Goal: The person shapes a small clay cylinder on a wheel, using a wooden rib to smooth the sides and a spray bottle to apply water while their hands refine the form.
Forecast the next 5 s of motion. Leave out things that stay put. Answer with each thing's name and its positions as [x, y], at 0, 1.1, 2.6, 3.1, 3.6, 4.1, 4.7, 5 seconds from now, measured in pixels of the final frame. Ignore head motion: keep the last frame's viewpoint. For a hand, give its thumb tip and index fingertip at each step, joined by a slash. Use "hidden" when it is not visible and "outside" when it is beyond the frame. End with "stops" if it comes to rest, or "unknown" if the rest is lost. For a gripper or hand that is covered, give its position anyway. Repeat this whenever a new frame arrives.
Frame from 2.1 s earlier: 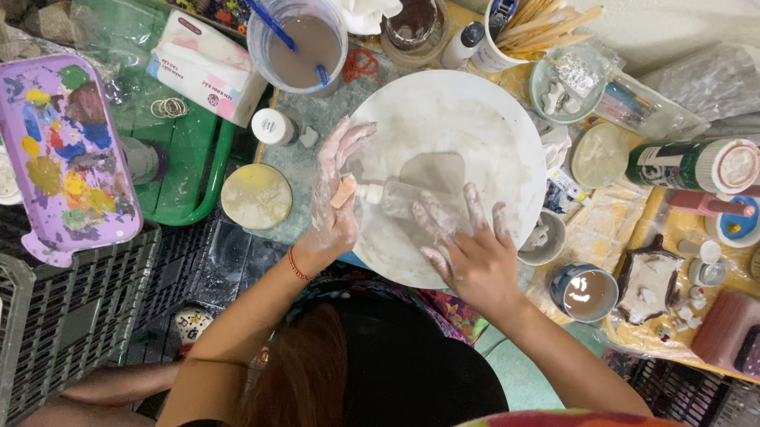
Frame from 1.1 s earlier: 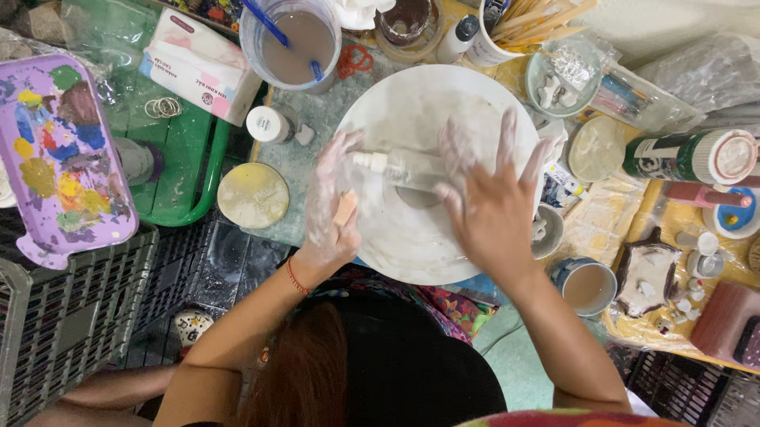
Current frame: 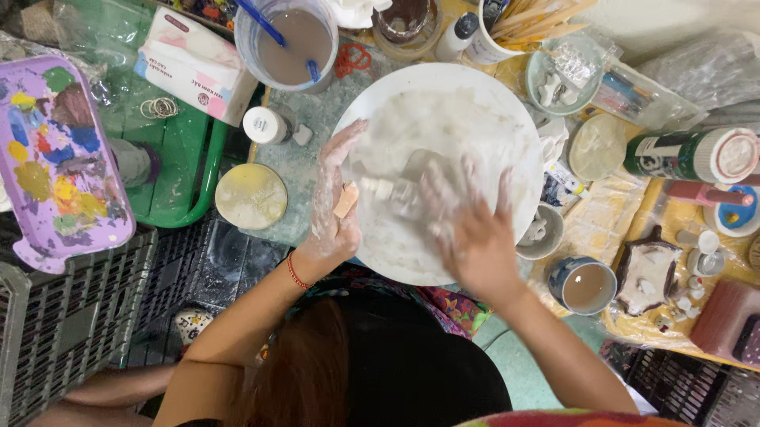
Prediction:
clear spray bottle: [413, 198] [425, 134] [428, 165] [421, 172] [408, 195] [411, 191] [426, 163] [424, 159]
left hand: [355, 187]/[357, 131] [343, 199]/[342, 141] [336, 196]/[340, 140] [341, 192]/[341, 137] [334, 186]/[341, 133] [338, 191]/[344, 138] [338, 199]/[350, 144] [341, 196]/[351, 145]
right hand: [432, 225]/[424, 180] [406, 175]/[441, 102] [426, 165]/[457, 114] [408, 181]/[445, 109] [385, 233]/[414, 162] [392, 211]/[427, 141] [418, 156]/[447, 104] [420, 148]/[446, 92]

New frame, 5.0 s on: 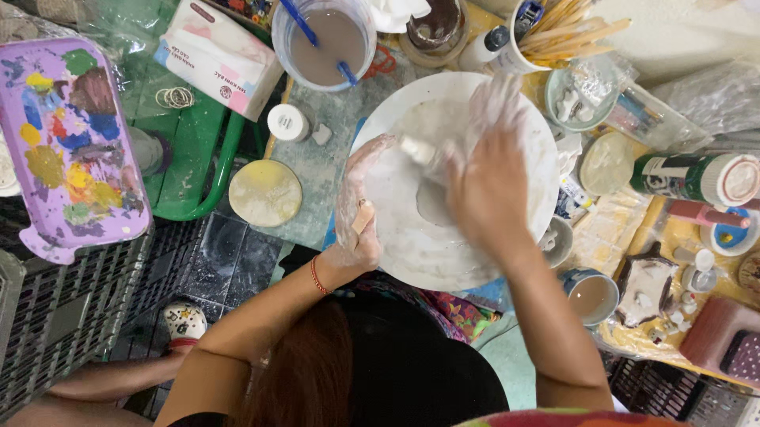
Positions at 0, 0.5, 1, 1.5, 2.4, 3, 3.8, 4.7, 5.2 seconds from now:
clear spray bottle: [445, 166] [446, 170] [432, 181] [423, 192] [540, 125] [458, 195] [443, 178] [438, 174] [435, 175]
left hand: [368, 200]/[379, 149] [371, 197]/[381, 145] [368, 197]/[380, 146] [367, 196]/[376, 143] [373, 183]/[385, 140] [398, 183]/[382, 119] [390, 186]/[383, 128] [380, 184]/[376, 126] [375, 186]/[367, 122]
right hand: [443, 155]/[472, 101] [434, 167]/[451, 123] [406, 187]/[444, 124] [403, 193]/[435, 137] [526, 150]/[559, 107] [448, 223]/[466, 178] [451, 152]/[471, 94] [437, 146]/[463, 89] [429, 151]/[456, 91]

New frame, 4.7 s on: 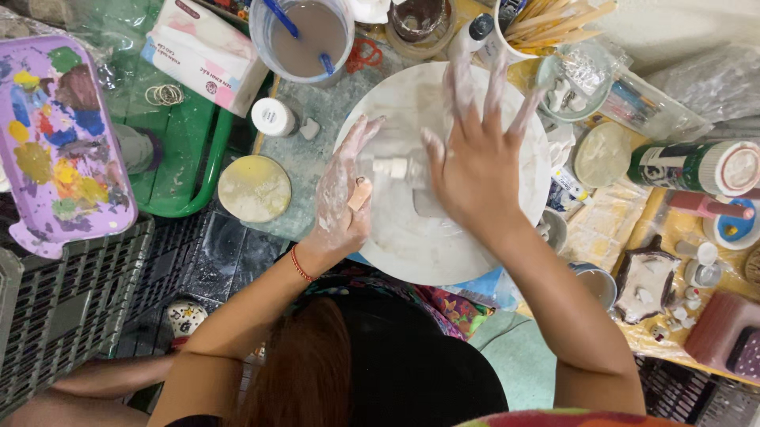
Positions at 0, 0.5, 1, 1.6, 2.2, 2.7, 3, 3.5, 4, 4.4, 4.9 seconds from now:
clear spray bottle: [426, 168] [422, 169] [417, 175] [412, 208] [414, 197] [462, 132] [514, 135] [442, 160] [442, 151] [434, 180] [434, 185]
gray clay slab: [441, 191] [441, 191] [441, 191] hidden hidden [449, 193] [450, 184] stops
left hand: [366, 179]/[360, 119] [361, 181]/[350, 116] [357, 180]/[349, 115] [357, 181]/[350, 116] [359, 185]/[355, 120] [367, 183]/[352, 121] [374, 181]/[375, 128] [379, 173]/[373, 114] [386, 169]/[378, 115] [374, 168]/[373, 113] [374, 172]/[369, 113]
right hand: [424, 140]/[450, 81] [416, 144]/[442, 82] [409, 148]/[428, 93] [388, 210]/[399, 166] [394, 191]/[406, 154] [454, 163]/[465, 108] [497, 163]/[530, 107] [456, 148]/[468, 91] [450, 128]/[502, 70] [413, 202]/[472, 138] [405, 206]/[473, 142]

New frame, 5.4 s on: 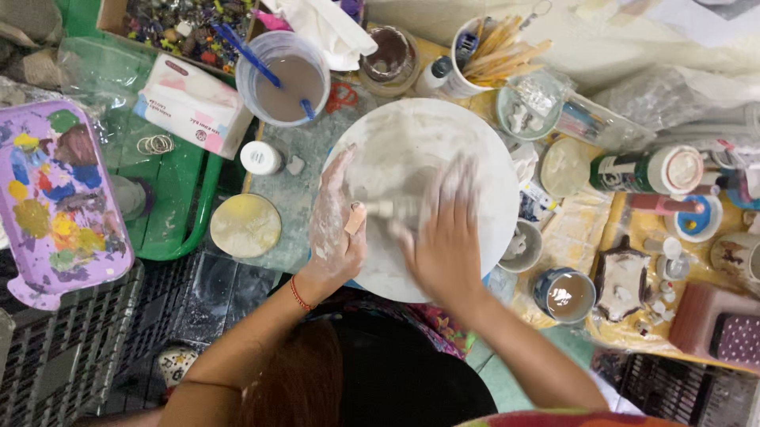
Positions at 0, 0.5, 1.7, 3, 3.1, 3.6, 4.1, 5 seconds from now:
clear spray bottle: [413, 210] [414, 211] [416, 191] [436, 168] [435, 168] [428, 182] [422, 198] [424, 190]
right hand: [391, 234]/[441, 171] [387, 223]/[436, 160] [404, 185]/[441, 117] [437, 161]/[452, 105] [434, 163]/[459, 103] [424, 188]/[435, 138] [408, 216]/[427, 156] [410, 199]/[441, 133]

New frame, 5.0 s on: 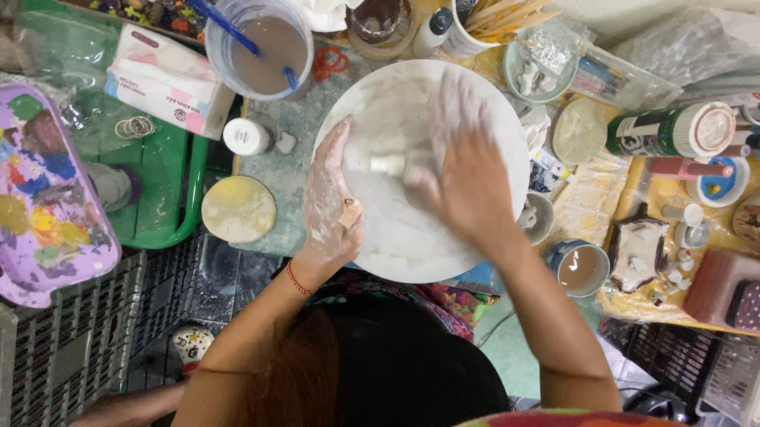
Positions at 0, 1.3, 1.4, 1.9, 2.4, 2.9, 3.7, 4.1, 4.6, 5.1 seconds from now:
clear spray bottle: [422, 167] [440, 246] [445, 244] [414, 205] [397, 176] [396, 160] [395, 128] [402, 252] [401, 188] [401, 187]
gray clay slab: [430, 179] [434, 174] [429, 174] [412, 174] stops
left hand: [354, 189]/[342, 129] [346, 203]/[338, 150] [342, 202]/[341, 153] [337, 201]/[339, 150] [336, 205]/[328, 147] stops
right hand: [407, 177]/[437, 104] [447, 263]/[449, 228] [458, 256]/[456, 233] [414, 228]/[422, 182] [397, 210]/[401, 140] [389, 174]/[398, 83] [418, 157]/[409, 123] [414, 246]/[426, 183] [408, 201]/[427, 124] [417, 200]/[395, 171]

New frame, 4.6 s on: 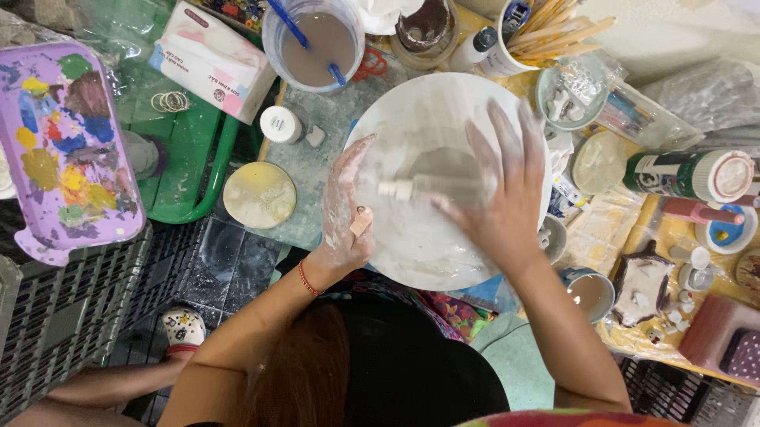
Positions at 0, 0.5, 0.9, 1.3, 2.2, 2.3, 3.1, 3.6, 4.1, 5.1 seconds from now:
clear spray bottle: [431, 191] [431, 190] [427, 196] [427, 197] [424, 199] [428, 190] [430, 190] [433, 191] [437, 183] [444, 210]
left hand: [366, 204]/[365, 149] [366, 201]/[365, 144] [365, 203]/[365, 143] [368, 203]/[368, 145] [371, 201]/[364, 147] [372, 204]/[361, 149] [382, 193]/[376, 139] [389, 213]/[403, 155] [402, 213]/[430, 172] [410, 256]/[436, 211]
right hand: [434, 205]/[468, 133] [444, 205]/[428, 173] [442, 213]/[429, 180] [440, 217]/[432, 180] [432, 244]/[446, 182] [438, 220]/[453, 167] [464, 214]/[452, 182] [462, 221]/[455, 183] [466, 209]/[457, 173] [480, 241]/[467, 205]

